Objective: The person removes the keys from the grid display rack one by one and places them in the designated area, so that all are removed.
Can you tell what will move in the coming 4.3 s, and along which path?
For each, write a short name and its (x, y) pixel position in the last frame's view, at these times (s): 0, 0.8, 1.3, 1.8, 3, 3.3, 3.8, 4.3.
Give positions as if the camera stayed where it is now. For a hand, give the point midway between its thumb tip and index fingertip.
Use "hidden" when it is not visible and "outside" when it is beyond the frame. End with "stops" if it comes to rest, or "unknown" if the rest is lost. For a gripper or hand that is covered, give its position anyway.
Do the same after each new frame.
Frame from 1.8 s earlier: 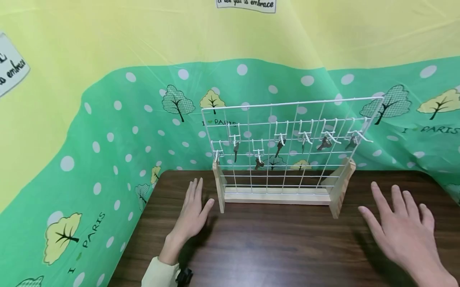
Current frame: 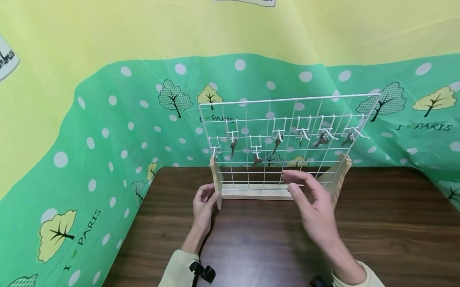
right hand: (295, 178) (252, 176) (234, 171) (228, 166) (222, 163) stops

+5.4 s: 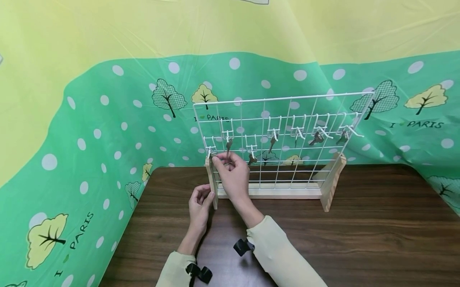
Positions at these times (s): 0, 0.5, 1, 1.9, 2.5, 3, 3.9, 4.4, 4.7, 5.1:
silver key: (211, 159) (210, 161) (210, 162) (212, 171) (226, 192) (228, 203) (228, 216) (226, 219) stops
right hand: (221, 158) (218, 160) (215, 162) (218, 169) (233, 187) (235, 196) (234, 208) (232, 213) stops

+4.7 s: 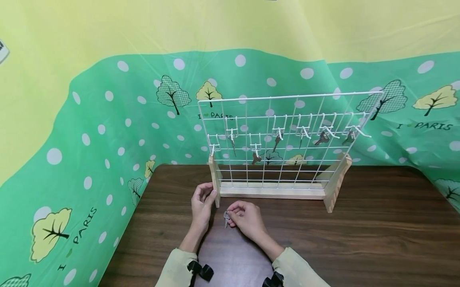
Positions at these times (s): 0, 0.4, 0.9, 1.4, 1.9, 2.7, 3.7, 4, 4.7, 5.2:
right hand: (234, 215) (235, 214) (238, 215) (235, 223) (234, 222) (235, 216) (236, 200) (240, 195) (246, 180) (247, 156)

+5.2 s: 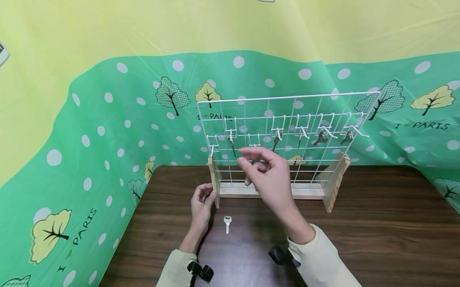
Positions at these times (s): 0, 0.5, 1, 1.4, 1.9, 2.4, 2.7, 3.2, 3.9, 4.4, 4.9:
silver key: (232, 143) (232, 143) (232, 143) (232, 142) (232, 144) (231, 145) (232, 146) (237, 162) (247, 193) (254, 204) (249, 211)
right hand: (246, 157) (243, 144) (238, 141) (237, 140) (238, 142) (238, 144) (238, 145) (247, 160) (256, 188) (261, 199) (256, 206)

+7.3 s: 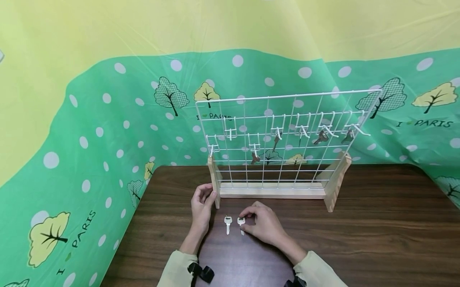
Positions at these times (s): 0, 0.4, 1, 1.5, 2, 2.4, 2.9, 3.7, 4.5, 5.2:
right hand: (248, 224) (247, 223) (246, 222) (248, 217) (252, 209) (254, 201) (260, 192) (271, 172) (264, 160) (263, 160)

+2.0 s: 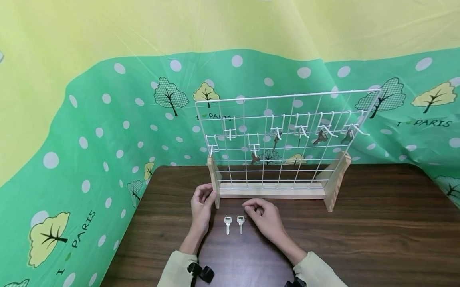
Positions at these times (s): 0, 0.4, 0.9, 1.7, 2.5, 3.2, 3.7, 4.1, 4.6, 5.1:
silver key: (254, 159) (254, 159) (254, 159) (254, 159) (254, 159) (255, 166) (256, 167) (257, 170) (260, 174) (264, 183)
right hand: (251, 209) (254, 201) (260, 192) (270, 172) (264, 160) (262, 160) (264, 163) (264, 167) (268, 171) (273, 179)

